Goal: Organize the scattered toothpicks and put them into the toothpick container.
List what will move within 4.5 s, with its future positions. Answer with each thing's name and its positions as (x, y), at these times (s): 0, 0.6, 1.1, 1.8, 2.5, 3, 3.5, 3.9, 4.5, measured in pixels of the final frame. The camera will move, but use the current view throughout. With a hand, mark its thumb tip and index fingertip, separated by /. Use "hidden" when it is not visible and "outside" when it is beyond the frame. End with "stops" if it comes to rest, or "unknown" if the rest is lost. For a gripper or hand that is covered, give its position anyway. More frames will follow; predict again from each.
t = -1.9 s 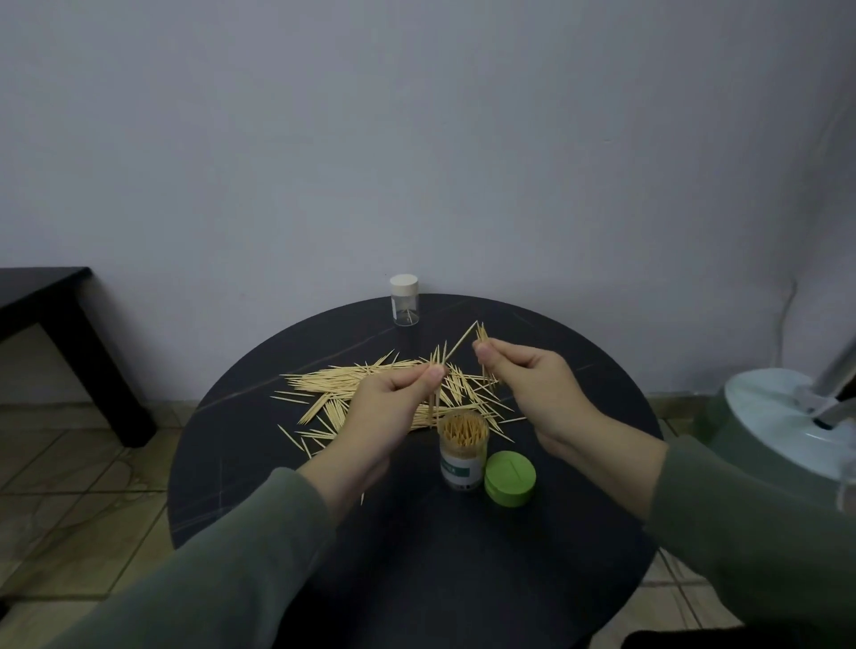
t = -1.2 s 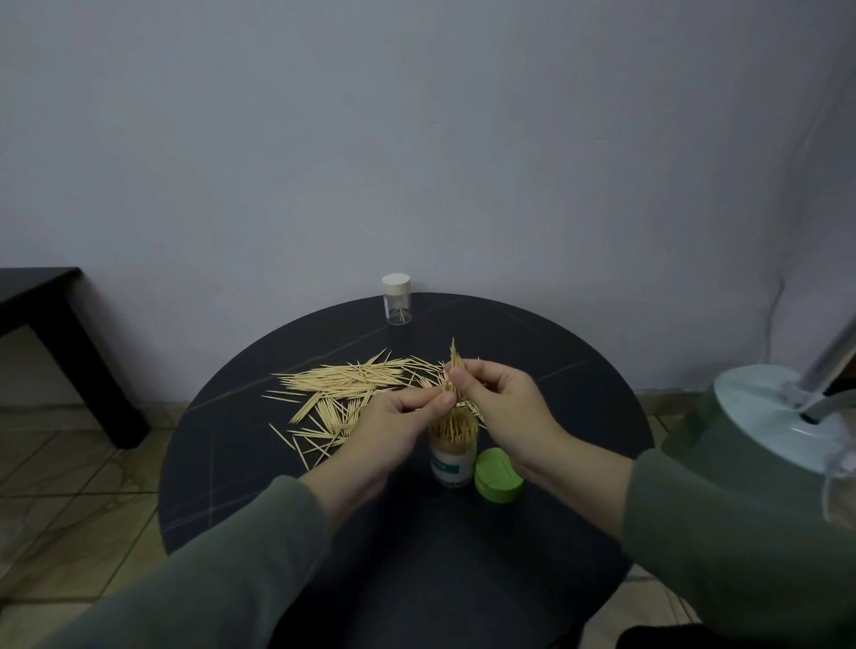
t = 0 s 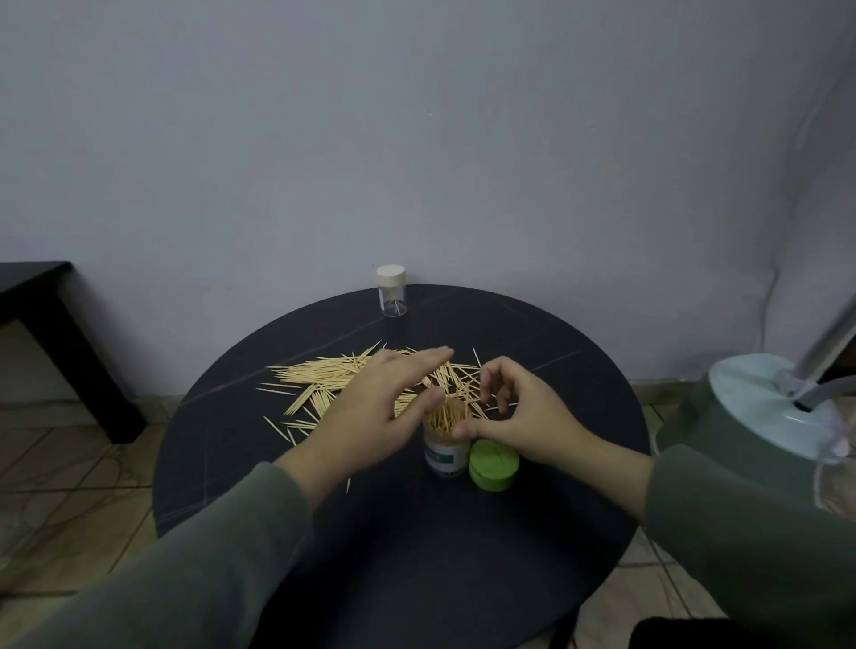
bunch of toothpicks: hidden hidden hidden hidden hidden hidden hidden (411, 401) (414, 351)
bunch of toothpicks: hidden hidden hidden hidden hidden hidden hidden (464, 394) (448, 358)
left hand: (444, 390)/(452, 347) (461, 389)/(466, 360) (452, 427)/(463, 378) (440, 427)/(450, 404) (407, 381)/(410, 356) (415, 397)/(422, 385) (417, 396)/(411, 390) (411, 385)/(409, 382) (416, 344)/(424, 340)
right hand: (450, 433)/(471, 393) (427, 449)/(426, 413) (433, 443)/(427, 412) (431, 444)/(424, 402) (468, 418)/(450, 379) (449, 402)/(441, 377) (447, 392)/(445, 392) (463, 386)/(462, 380) (444, 374)/(436, 372)

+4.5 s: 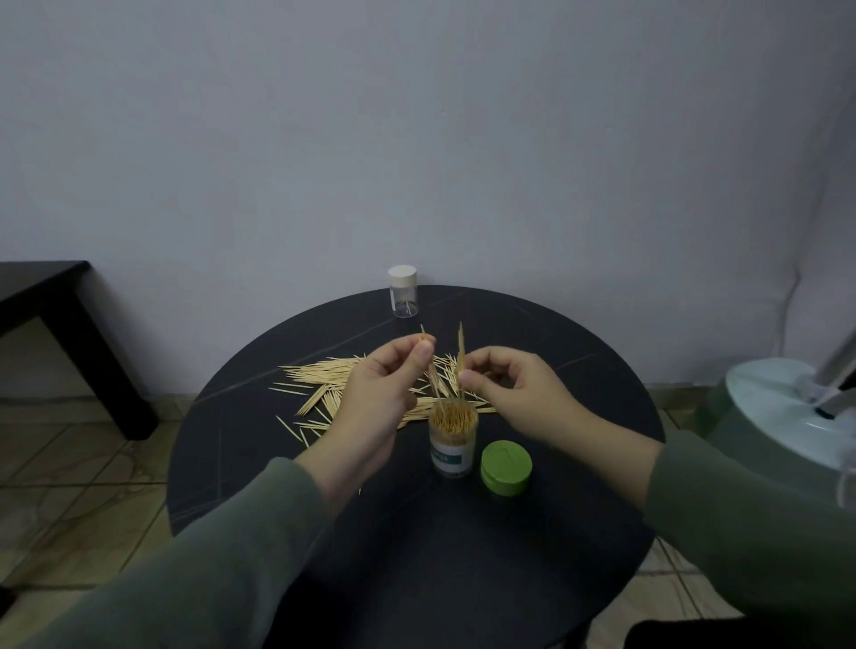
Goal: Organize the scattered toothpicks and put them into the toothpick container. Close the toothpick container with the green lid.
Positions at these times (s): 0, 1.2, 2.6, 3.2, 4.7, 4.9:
labeled toothpick container: (452, 444) (448, 442) (460, 442) (466, 402) (458, 438) (458, 413)
green lid: (506, 467) (506, 467) (506, 467) (492, 479) (459, 402) (462, 373)
bunch of toothpicks: (428, 353) (450, 405) hidden hidden hidden hidden
left hand: (430, 345)/(438, 342) (453, 399)/(469, 387) (469, 407)/(482, 400) (501, 498)/(506, 474) (479, 424)/(471, 384) (463, 372)/(460, 353)
right hand: (457, 377)/(450, 374) (445, 448)/(443, 399) (455, 433)/(459, 409) (469, 416)/(465, 383) (458, 438)/(462, 407) (453, 411)/(462, 384)

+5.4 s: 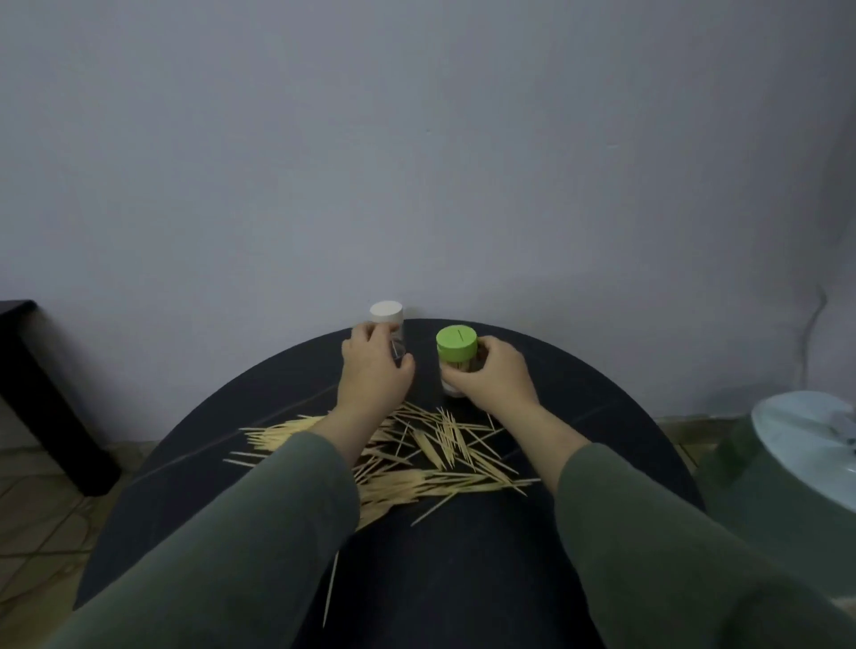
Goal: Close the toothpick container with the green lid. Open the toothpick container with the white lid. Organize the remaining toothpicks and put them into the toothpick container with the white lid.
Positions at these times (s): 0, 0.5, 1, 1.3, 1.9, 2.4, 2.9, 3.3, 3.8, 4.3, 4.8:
clear plastic toothpick container: (395, 341) (404, 335) (413, 385) (427, 437) (426, 562) (434, 562) stops
white lid: (387, 313) (401, 314) (422, 360) (456, 402) (500, 541) (512, 542) stops
left hand: (406, 349)/(393, 322) (406, 323)/(391, 312) (442, 389)/(425, 329) (466, 439)/(439, 415) (445, 570)/(438, 498) (413, 459)/(409, 458) (439, 479)/(432, 462) (439, 412)/(418, 380) (457, 446)/(457, 426) (473, 505)/(473, 434) (468, 498)/(465, 434)
right hand: (441, 369)/(466, 342) (442, 375)/(465, 350) (420, 341)/(428, 324) (425, 391)/(438, 422) (485, 584)/(473, 515) (518, 490)/(499, 460) (479, 467)/(471, 449) (477, 414)/(494, 401) (477, 433)/(470, 428) (517, 491)/(493, 434) (494, 466)/(484, 440)

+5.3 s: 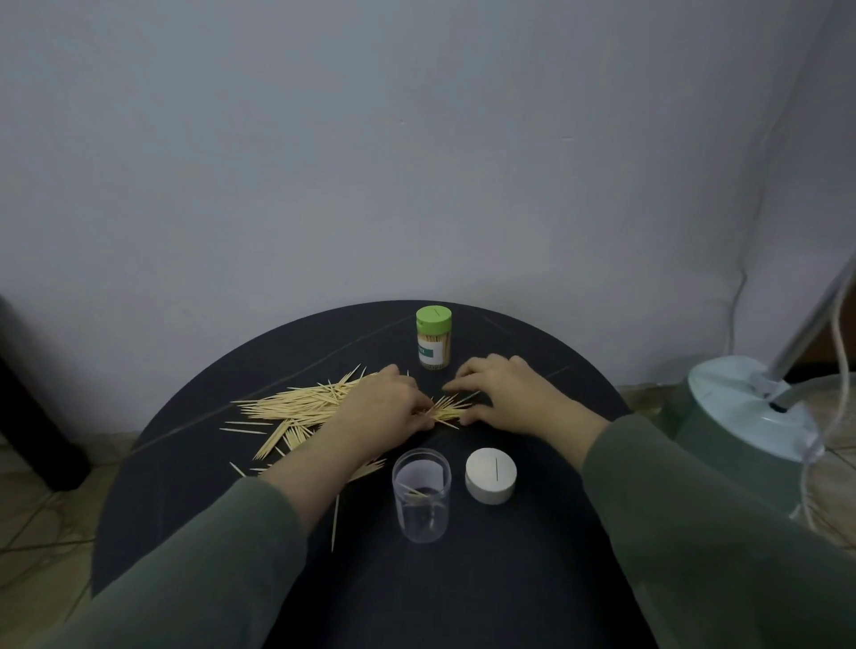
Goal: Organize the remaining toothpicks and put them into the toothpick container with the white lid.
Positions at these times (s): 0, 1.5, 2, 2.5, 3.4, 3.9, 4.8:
bunch of toothpicks: hidden (419, 400) (402, 366) (400, 402) (407, 416) (415, 432) (415, 489)
bunch of toothpicks: hidden (456, 399) (451, 363) (432, 395) (430, 409) (441, 411) (437, 391)
left hand: (438, 414)/(438, 396) (419, 397)/(413, 408) (403, 363)/(403, 363) (397, 398)/(413, 393) (413, 420)/(431, 417) (415, 439)/(432, 434) (444, 525)/(438, 450)
right hand: (458, 413)/(438, 381) (464, 394)/(455, 388) (451, 373)/(445, 369) (431, 400)/(414, 392) (426, 418)/(412, 407) (439, 420)/(423, 412) (433, 406)/(415, 399)

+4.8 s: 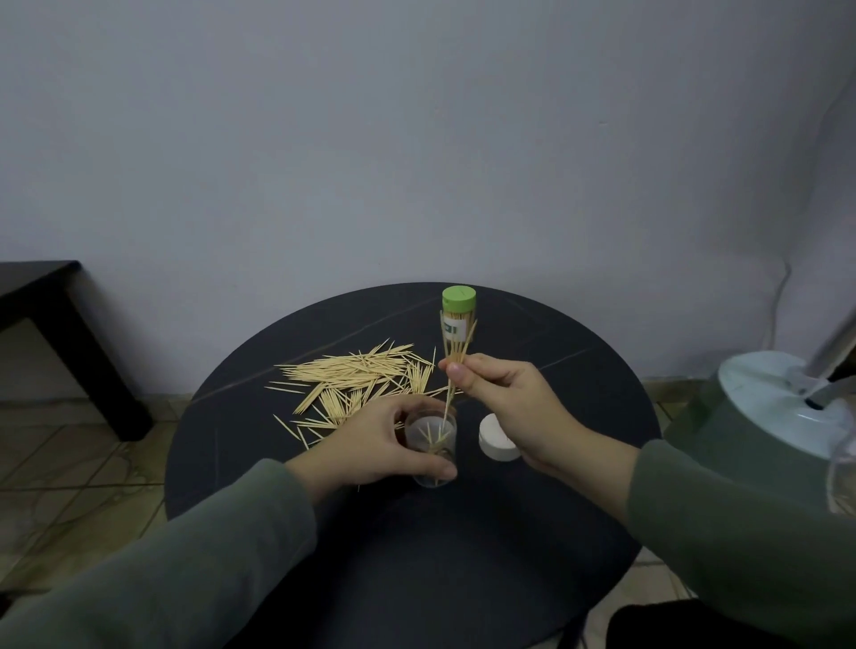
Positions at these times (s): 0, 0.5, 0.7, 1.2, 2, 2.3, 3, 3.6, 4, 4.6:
bunch of toothpicks: (455, 356) (438, 431) (436, 443) hidden hidden hidden hidden hidden hidden hidden
bunch of toothpicks: hidden hidden hidden hidden (435, 393) (436, 363) (417, 353) (422, 412) hidden hidden
bunch of toothpicks: hidden hidden hidden (478, 385) (469, 388) (472, 377) (443, 385) (438, 435) hidden hidden
left hand: (456, 473)/(455, 412) (457, 467)/(460, 408) (457, 462)/(460, 403) (443, 405)/(438, 374) (434, 384)/(432, 381) (432, 361)/(437, 366) (422, 358)/(425, 346) (419, 421)/(429, 394) (433, 424)/(443, 419) (408, 399)/(434, 401)
right hand: (450, 369)/(435, 362) (429, 420)/(419, 401) (446, 389)/(433, 384) (507, 393)/(505, 388) (473, 381)/(468, 375) (473, 375)/(465, 363) (437, 375)/(430, 375) (430, 458)/(419, 385) (421, 463)/(417, 413) (438, 475)/(425, 403)

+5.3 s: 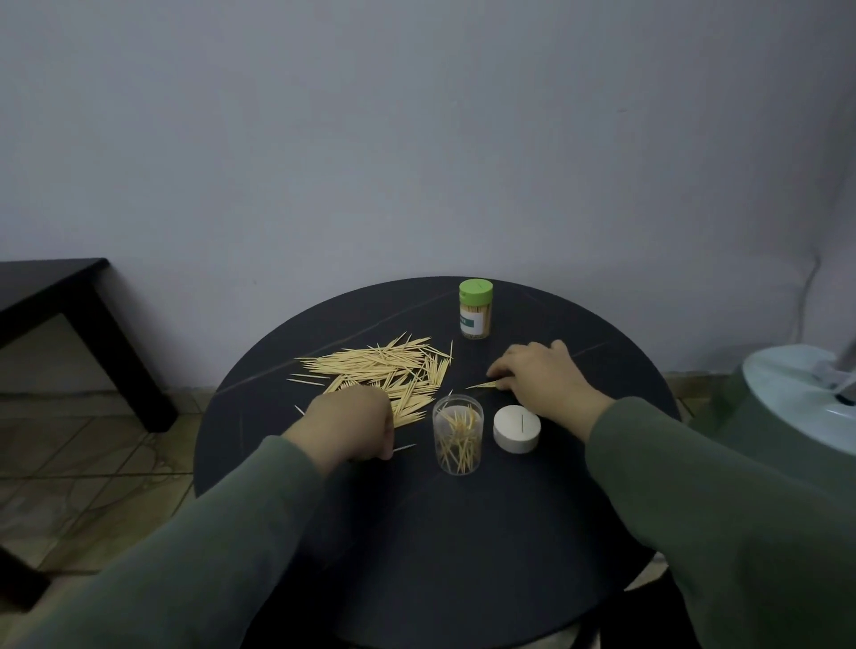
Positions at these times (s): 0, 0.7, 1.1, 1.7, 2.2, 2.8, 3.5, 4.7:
bunch of toothpicks: hidden hidden hidden hidden (411, 392) (408, 382) (423, 330) hidden
bunch of toothpicks: hidden hidden hidden hidden (448, 378) (455, 369) (453, 332) hidden
left hand: (386, 449)/(385, 447) (402, 407)/(393, 380) (402, 400)/(400, 387) (411, 398)/(400, 394) (412, 389)/(404, 389) (411, 376)/(408, 383) (433, 340)/(439, 343) (440, 377)/(444, 379)
right hand: (496, 377)/(484, 365) (433, 398)/(422, 372) (412, 393)/(392, 380) (430, 383)/(423, 378) (448, 374)/(439, 367) (459, 366)/(453, 356) (449, 345)/(439, 340) (453, 402)/(453, 380)

